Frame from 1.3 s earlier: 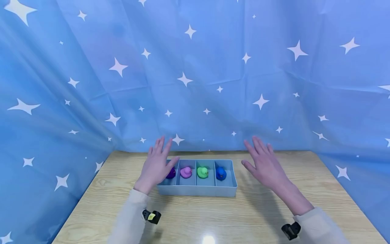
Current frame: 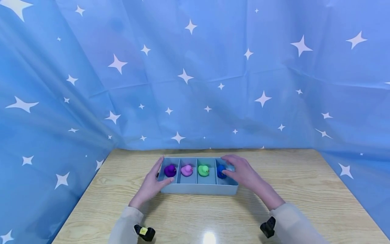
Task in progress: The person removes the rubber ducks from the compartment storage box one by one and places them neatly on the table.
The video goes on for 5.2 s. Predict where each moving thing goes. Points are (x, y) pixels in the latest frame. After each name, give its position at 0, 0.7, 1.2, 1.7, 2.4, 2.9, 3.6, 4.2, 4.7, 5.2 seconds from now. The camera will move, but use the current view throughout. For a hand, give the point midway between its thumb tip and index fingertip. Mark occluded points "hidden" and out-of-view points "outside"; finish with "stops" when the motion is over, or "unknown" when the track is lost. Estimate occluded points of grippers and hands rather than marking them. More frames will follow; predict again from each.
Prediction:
blue rubber duck: (221, 171) (221, 171) (221, 171) (222, 172) (221, 172) (222, 170) (230, 162) (245, 165) (246, 175) (247, 177)
right hand: (227, 165) (224, 170) (225, 171) (225, 172) (225, 171) (225, 169) (234, 163) (249, 166) (251, 175) (251, 177)

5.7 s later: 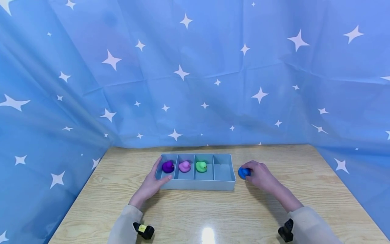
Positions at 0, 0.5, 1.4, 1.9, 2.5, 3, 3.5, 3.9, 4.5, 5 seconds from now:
right hand: (249, 173) (247, 165) (214, 155) (204, 162) (206, 166) (206, 167) (204, 170) (203, 169) (202, 166) (207, 164)

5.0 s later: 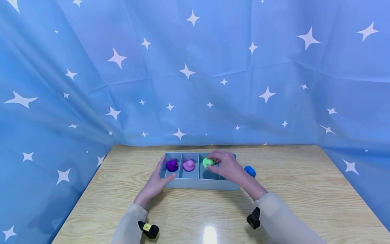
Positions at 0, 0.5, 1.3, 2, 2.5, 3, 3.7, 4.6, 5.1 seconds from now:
green rubber duck: (208, 163) (225, 161) (256, 164) (265, 173) stops
right hand: (211, 164) (228, 163) (261, 165) (271, 174) (273, 176) (272, 176) (271, 176) (267, 166) (248, 163)

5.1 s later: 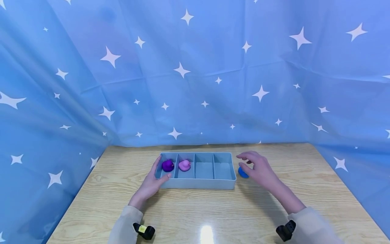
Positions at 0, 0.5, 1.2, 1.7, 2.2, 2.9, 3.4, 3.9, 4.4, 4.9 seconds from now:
right hand: (243, 161) (225, 159) (201, 164) (186, 161) (187, 163) (187, 167) (189, 165) (187, 167) (183, 170) (184, 165)

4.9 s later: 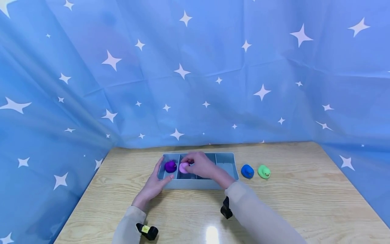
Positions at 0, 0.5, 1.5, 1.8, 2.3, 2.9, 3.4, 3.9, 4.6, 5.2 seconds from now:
pink rubber duck: (184, 167) (196, 157) (258, 158) (270, 160) (279, 165) (283, 168) (280, 171) stops
right hand: (186, 166) (200, 156) (262, 156) (274, 159) (286, 163) (289, 166) (287, 170) (286, 170) (279, 161) (253, 155)

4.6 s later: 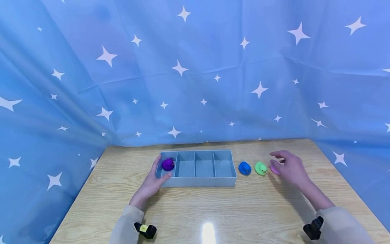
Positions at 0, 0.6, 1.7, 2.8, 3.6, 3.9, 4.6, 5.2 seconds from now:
right hand: (276, 157) (250, 152) (201, 157) (172, 164) stops

